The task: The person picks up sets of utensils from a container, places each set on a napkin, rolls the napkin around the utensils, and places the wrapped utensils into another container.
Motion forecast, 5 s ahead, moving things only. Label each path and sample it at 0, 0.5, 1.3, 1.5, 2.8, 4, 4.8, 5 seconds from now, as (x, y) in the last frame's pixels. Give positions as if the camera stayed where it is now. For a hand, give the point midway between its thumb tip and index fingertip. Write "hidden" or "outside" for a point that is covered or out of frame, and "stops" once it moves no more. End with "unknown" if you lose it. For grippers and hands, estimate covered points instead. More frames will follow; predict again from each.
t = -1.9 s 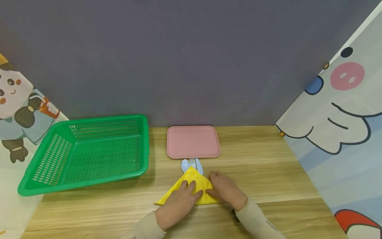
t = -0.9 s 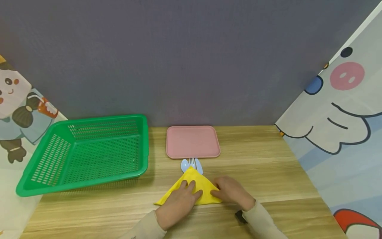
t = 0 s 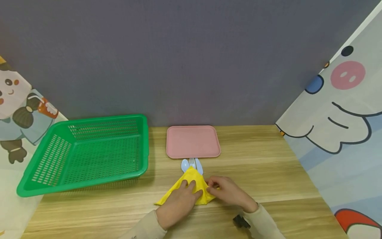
left hand: (198, 198) (197, 197) (197, 197) (197, 197) (193, 201) (184, 204) (182, 202) (181, 198)
right hand: (210, 192) (204, 191) (209, 189) (206, 191) (201, 193) (197, 196) (189, 200) (190, 202)

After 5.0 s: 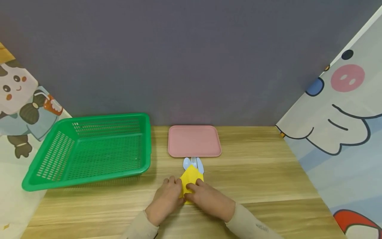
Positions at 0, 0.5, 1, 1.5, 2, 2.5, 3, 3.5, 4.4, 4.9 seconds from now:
left hand: (182, 196) (179, 196) (182, 200) (184, 204) (185, 203) (189, 204) (193, 204) (195, 204) (195, 200) (192, 196)
right hand: (191, 200) (190, 201) (189, 200) (188, 199) (189, 198) (191, 194) (196, 197) (196, 202) (206, 196) (206, 197)

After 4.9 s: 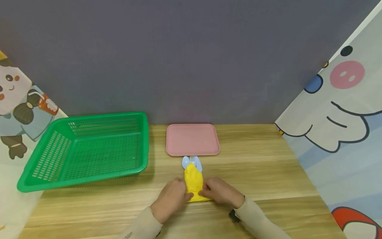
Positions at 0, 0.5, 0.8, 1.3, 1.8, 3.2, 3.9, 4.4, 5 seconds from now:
yellow napkin: (194, 183) (194, 183) (195, 184) (196, 190) (190, 187) (185, 182) (185, 185) (182, 183) (177, 174)
pale blue plastic cutlery set: (192, 162) (193, 162) (191, 163) (191, 166) (188, 160) (185, 155) (184, 155) (181, 154) (171, 146)
left hand: (190, 195) (191, 195) (195, 198) (199, 200) (192, 196) (188, 187) (189, 190) (186, 188) (183, 177)
right hand: (205, 196) (205, 197) (206, 198) (206, 201) (201, 200) (197, 200) (197, 203) (196, 199) (193, 185)

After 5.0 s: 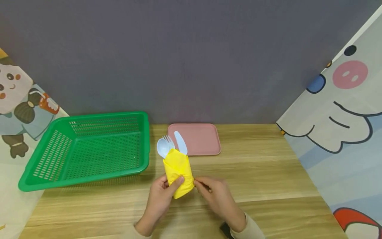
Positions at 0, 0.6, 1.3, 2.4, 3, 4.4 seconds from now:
yellow napkin: (178, 174) (180, 172) (181, 173) (126, 134) (121, 147) (133, 155)
pale blue plastic cutlery set: (172, 145) (175, 143) (179, 144) (129, 108) (130, 127) (134, 139)
left hand: (185, 177) (185, 176) (185, 178) (129, 139) (123, 152) (128, 162)
right hand: (194, 185) (189, 184) (192, 187) (194, 190) (198, 192) (195, 194)

